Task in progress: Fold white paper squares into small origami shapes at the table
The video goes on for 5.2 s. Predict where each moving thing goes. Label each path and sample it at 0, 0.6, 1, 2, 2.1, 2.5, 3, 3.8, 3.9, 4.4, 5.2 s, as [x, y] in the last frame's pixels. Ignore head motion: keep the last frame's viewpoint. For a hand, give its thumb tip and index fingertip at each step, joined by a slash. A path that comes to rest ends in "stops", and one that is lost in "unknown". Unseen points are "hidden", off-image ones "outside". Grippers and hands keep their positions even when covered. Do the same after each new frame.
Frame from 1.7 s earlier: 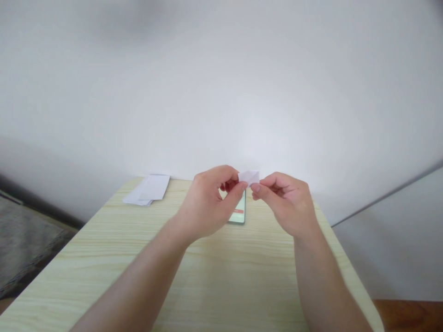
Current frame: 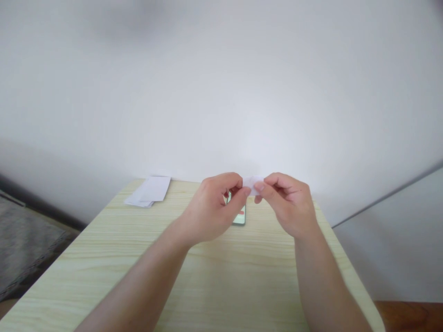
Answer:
small folded white origami paper: [252, 186] [255, 186] [252, 194] [257, 198] [257, 198] [254, 197] [253, 194] [254, 189] [254, 188] [254, 189] [257, 192]
left hand: [246, 189]/[235, 204] [254, 194]/[240, 210] [248, 191]/[244, 191] [252, 202]/[252, 200] [250, 203]/[252, 197] [249, 207]/[252, 194] [246, 201]/[249, 194] [253, 192]/[244, 185] [252, 192]/[244, 186] [254, 191]/[245, 183] [255, 194]/[253, 190]
right hand: [258, 186]/[259, 195] [255, 189]/[256, 194] [254, 193]/[253, 195] [265, 200]/[265, 194] [264, 205]/[265, 194] [263, 205]/[265, 194] [262, 200]/[262, 193] [263, 187]/[265, 187] [262, 188]/[266, 187] [262, 186]/[268, 184] [262, 185]/[259, 182]

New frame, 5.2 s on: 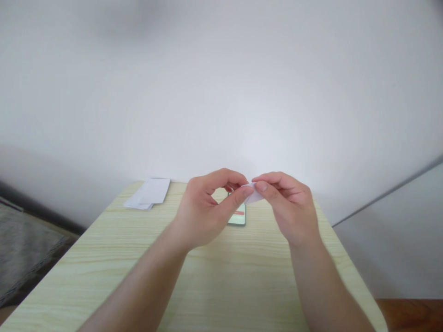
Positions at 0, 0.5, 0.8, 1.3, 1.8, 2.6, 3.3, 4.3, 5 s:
left hand: [252, 194]/[250, 190] [253, 194]/[253, 192] [249, 190]/[248, 191] [249, 191]/[246, 192] [246, 186]/[244, 189] [245, 184]/[240, 190] [250, 192]/[244, 201] [250, 195]/[247, 182] [249, 195]/[247, 191]
right hand: [259, 185]/[256, 182] [259, 186]/[255, 183] [259, 186]/[254, 179] [258, 185]/[252, 181] [251, 191]/[248, 188] [255, 190]/[254, 191] [258, 183]/[258, 183] [259, 189]/[260, 185] [259, 192]/[262, 188]

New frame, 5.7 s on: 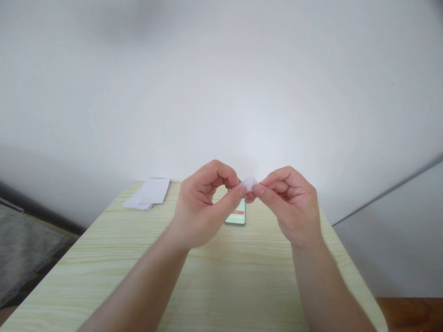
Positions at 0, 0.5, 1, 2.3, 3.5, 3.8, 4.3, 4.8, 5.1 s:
small folded white origami paper: [250, 184] [252, 187] [256, 188] [252, 187] [249, 198] [244, 196] [244, 199] [251, 189] [252, 187]
left hand: [247, 191]/[239, 191] [248, 197]/[244, 192] [249, 195]/[247, 198] [243, 189]/[241, 203] [245, 194]/[243, 202] [240, 189]/[238, 197] [238, 189]/[240, 195] [245, 184]/[242, 195] [251, 182]/[246, 203]
right hand: [257, 190]/[265, 186] [256, 187]/[252, 190] [259, 183]/[255, 187] [250, 193]/[249, 203] [249, 200]/[254, 211] [247, 203]/[245, 202] [247, 206]/[246, 203] [257, 190]/[258, 186] [260, 186]/[256, 182]

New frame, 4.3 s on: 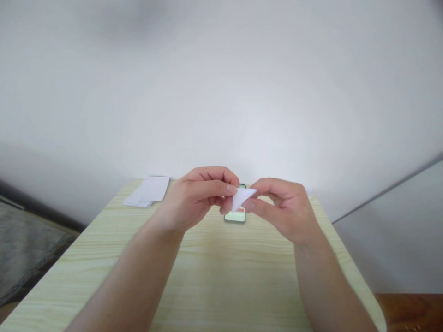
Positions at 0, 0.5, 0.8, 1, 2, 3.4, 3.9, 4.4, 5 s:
small folded white origami paper: [242, 196] [249, 187] [250, 185] [249, 185] [246, 187] [245, 192] stops
left hand: [236, 187]/[238, 193] [243, 182]/[240, 193] [249, 180]/[244, 201] [248, 181]/[243, 202] [244, 185]/[240, 200] [237, 194]/[236, 203] [236, 196]/[237, 205] stops
right hand: [245, 204]/[244, 201] [255, 188]/[256, 184] [258, 184]/[254, 181] [258, 185]/[249, 181] [246, 193]/[244, 195] [250, 198]/[246, 197] stops

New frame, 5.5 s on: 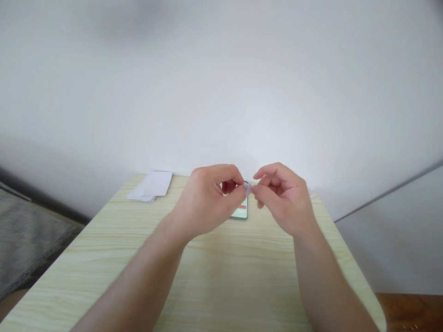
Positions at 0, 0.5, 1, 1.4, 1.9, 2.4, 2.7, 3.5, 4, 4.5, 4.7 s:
small folded white origami paper: [248, 189] [248, 192] [248, 174] [257, 179] [253, 179] stops
left hand: [244, 187]/[242, 196] [241, 188]/[247, 196] [239, 173]/[239, 174] [252, 185]/[256, 184] [251, 183]/[252, 181] [248, 183]/[248, 182] [247, 184]/[249, 183] [239, 184]/[244, 186] [250, 180]/[249, 183] [251, 184]/[249, 183] [253, 185]/[250, 181]
right hand: [255, 188]/[256, 183] [253, 188]/[254, 189] [263, 178]/[265, 179] [255, 181]/[255, 183] [252, 178]/[253, 180] [252, 180]/[252, 178] [254, 178]/[254, 176] [258, 181]/[256, 179] [253, 184]/[253, 182] [255, 184]/[254, 181] [260, 180]/[256, 177]

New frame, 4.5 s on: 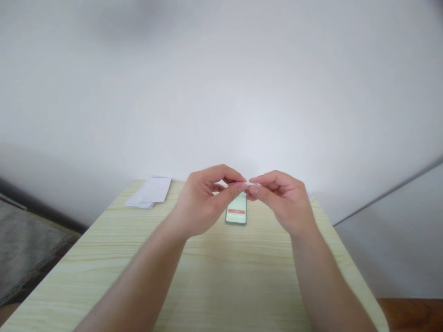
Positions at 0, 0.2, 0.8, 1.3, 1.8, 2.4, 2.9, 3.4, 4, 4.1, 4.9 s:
left hand: [249, 187]/[247, 186] [251, 188]/[248, 185] [249, 186]/[248, 184] [248, 185]/[248, 184] [248, 184]/[249, 181] [245, 181]/[250, 184] [244, 181]/[247, 184] [243, 180]/[244, 184] [243, 189]/[247, 183] [243, 188]/[247, 185] [242, 183]/[242, 182]

